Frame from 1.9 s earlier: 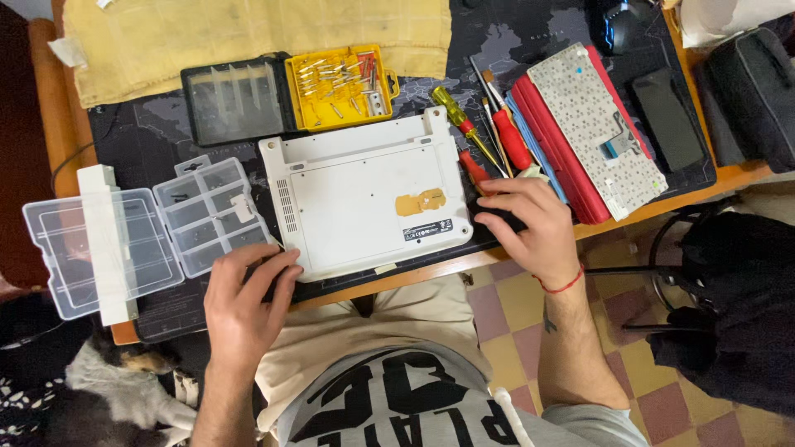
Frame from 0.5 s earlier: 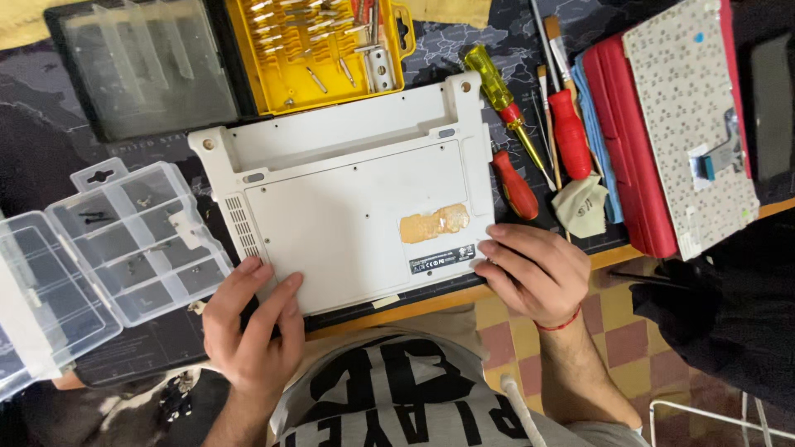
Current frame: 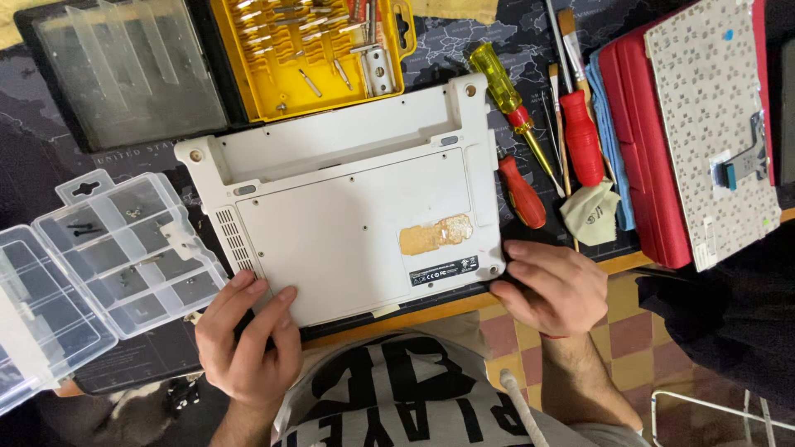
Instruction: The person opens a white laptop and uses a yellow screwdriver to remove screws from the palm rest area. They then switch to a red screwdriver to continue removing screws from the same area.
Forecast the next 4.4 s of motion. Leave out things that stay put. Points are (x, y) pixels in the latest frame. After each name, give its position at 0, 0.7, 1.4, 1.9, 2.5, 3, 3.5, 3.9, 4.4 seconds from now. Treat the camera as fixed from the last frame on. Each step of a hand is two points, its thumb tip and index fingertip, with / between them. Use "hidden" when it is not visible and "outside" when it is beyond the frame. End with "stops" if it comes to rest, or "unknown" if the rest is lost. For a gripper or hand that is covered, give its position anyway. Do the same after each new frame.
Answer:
white laptop: (345, 209) (345, 209) (345, 209) (345, 209) (345, 209) (345, 209) (345, 209) (366, 224) (374, 235)
left hand: (274, 303)/(287, 294) (261, 305)/(266, 290) (243, 315)/(270, 301) (244, 321)/(275, 303) (235, 351)/(266, 332) (225, 337)/(249, 326) (237, 357)/(264, 348) (310, 322)/(267, 306) (317, 336)/(257, 326)
right hand: (489, 282)/(510, 267) (543, 268)/(523, 261) (534, 268)/(500, 263) (536, 261)/(499, 262) (539, 262)/(506, 262) (524, 264)/(519, 225) (492, 279)/(493, 248) (479, 290)/(477, 271) (487, 305)/(506, 281)

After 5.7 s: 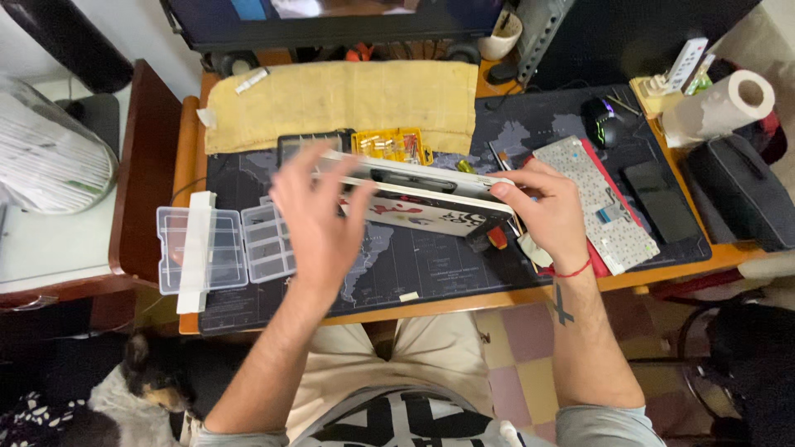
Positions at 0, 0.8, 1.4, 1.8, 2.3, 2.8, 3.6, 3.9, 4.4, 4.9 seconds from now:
white laptop: (416, 196) (416, 193) (415, 198) (409, 202) (397, 215) (376, 197) (389, 192) (408, 209) (401, 231) (412, 245)
left hand: (372, 177)/(362, 158) (395, 228)/(392, 217) (343, 231)/(325, 214) (340, 256)/(292, 232) (360, 241)/(312, 226) (324, 200)/(286, 156) (349, 127)/(360, 123) (394, 154)/(410, 130) (423, 198)/(462, 182) (447, 219)/(448, 200)
right hand: (494, 184)/(496, 174) (500, 147)/(497, 153) (502, 145)/(488, 148) (501, 151)/(481, 151) (486, 185)/(476, 174) (478, 236)/(476, 208) (427, 289)/(451, 221) (397, 292)/(412, 233) (481, 256)/(476, 219) (485, 261)/(470, 229)

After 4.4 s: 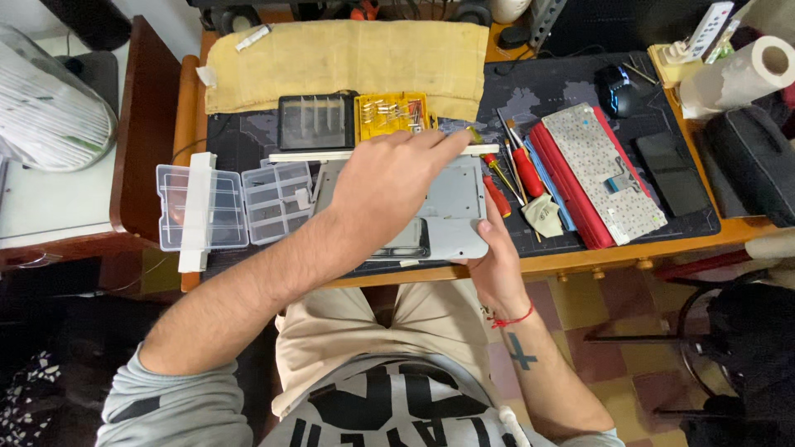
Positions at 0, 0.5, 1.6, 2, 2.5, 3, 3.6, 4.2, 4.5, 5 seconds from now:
white laptop: (404, 192) (414, 209) (402, 172) (396, 162) (397, 160) (394, 157) stops
left hand: (426, 153)/(467, 137) (451, 178)/(452, 158) (318, 74)/(320, 78) (317, 37)/(297, 52) (313, 50)/(297, 34) (387, 271)/(382, 239) (371, 256)/(369, 218) (373, 231)/(369, 206) (369, 213)/(366, 194) (367, 207)/(367, 194)
right hand: (483, 219)/(480, 185) (488, 227)/(474, 196) (481, 219)/(478, 194) (479, 223)/(481, 195) (480, 223)/(480, 196) (463, 264)/(481, 206) (465, 250)/(481, 205) (471, 219)/(484, 192) (457, 214)/(484, 199) (465, 207)/(464, 209)

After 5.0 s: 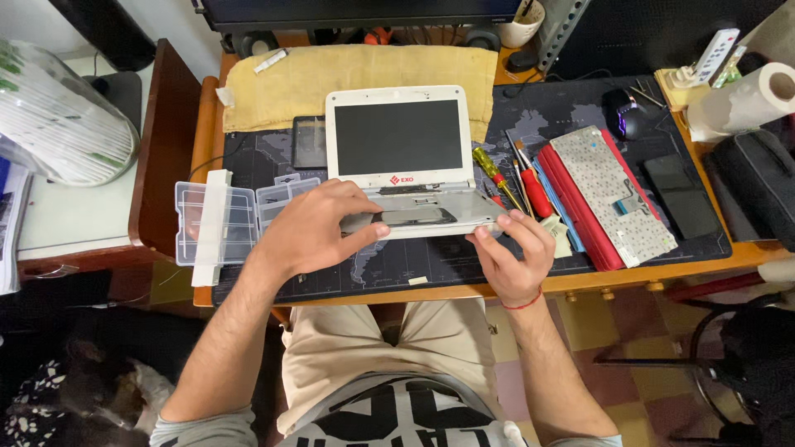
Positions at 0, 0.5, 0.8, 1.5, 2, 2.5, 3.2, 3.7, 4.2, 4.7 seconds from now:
white laptop: (405, 174) (401, 176) (399, 176) (393, 172) (391, 171) (393, 174) (389, 171) (391, 172) (383, 170) (379, 169)
left hand: (381, 228)/(381, 215) (350, 236)/(354, 218) (350, 234)/(352, 219) (349, 231)/(350, 218) (349, 226)/(348, 215) (348, 228)/(346, 215) (348, 233)/(342, 217) (345, 230)/(341, 214) (347, 230)/(341, 208) (354, 249)/(346, 214)
right hand: (476, 229)/(475, 231) (476, 230)/(480, 233) (397, 246)/(387, 249) (374, 243)/(370, 238) (366, 240)/(369, 236) (369, 243)/(369, 239) (376, 245)/(373, 241) (431, 236)/(441, 230) (388, 236)/(384, 239) (393, 252)/(392, 256)

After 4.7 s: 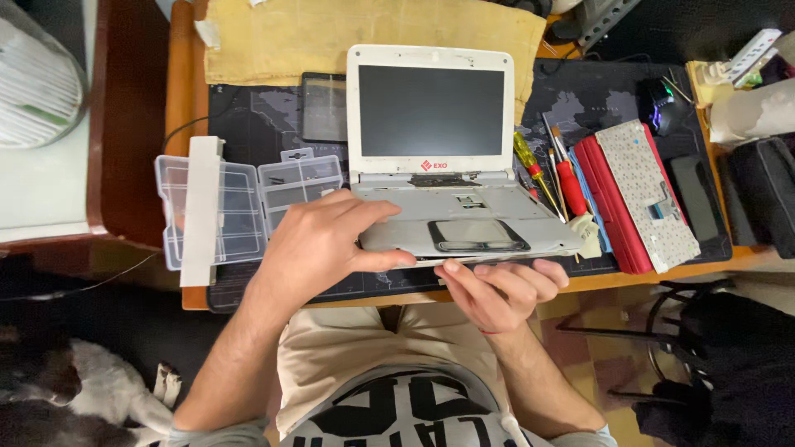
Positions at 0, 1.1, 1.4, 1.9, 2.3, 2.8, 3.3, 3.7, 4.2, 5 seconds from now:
white laptop: (439, 161) (436, 160) (436, 158) (445, 163) (456, 166) (476, 170) (487, 173) stops
left hand: (405, 259)/(396, 215) (409, 262)/(396, 216) (409, 260)/(397, 217) (404, 255)/(404, 219) (411, 273)/(406, 227) (416, 243)/(412, 225) (530, 250)/(525, 225) (545, 244)/(515, 218) (535, 239)/(503, 220) (537, 242)/(501, 224)
right hand: (446, 261)/(447, 266) (450, 266)/(451, 265) (449, 268)/(451, 267) (449, 263)/(450, 263) (454, 262)/(443, 268) (531, 245)/(580, 243) (526, 244)/(561, 245) (532, 249)/(558, 245) (541, 244)/(565, 246) (536, 247)/(569, 247)

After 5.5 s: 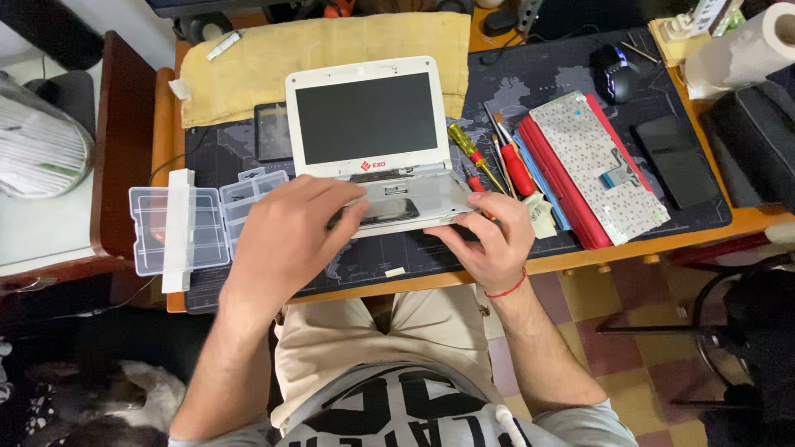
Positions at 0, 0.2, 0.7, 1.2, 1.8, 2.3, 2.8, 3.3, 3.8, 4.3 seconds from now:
white laptop: (371, 155) (369, 157) (366, 159) (367, 158) (373, 152) (375, 150) (370, 150) (361, 170) stops
yellow screwdriver: (476, 156) (476, 156) (476, 156) (476, 156) (476, 156) (476, 155) (501, 127) (539, 205) (489, 224) (487, 230)
left hand: (362, 204)/(363, 196) (366, 224)/(360, 220) (385, 222)/(377, 205) (396, 226)/(364, 218) (394, 227)/(365, 221) (395, 226)/(383, 208) (378, 217)/(407, 202) (376, 235)/(399, 215) (374, 244)/(406, 233) (379, 246)/(412, 238)
right hand: (435, 221)/(461, 220) (430, 222)/(448, 218) (410, 226)/(419, 223) (410, 228)/(426, 223) (425, 232)/(438, 228) (484, 171)/(488, 160) (499, 142)/(508, 121) (525, 199)/(514, 190) (443, 235)/(453, 216) (445, 237)/(455, 221)

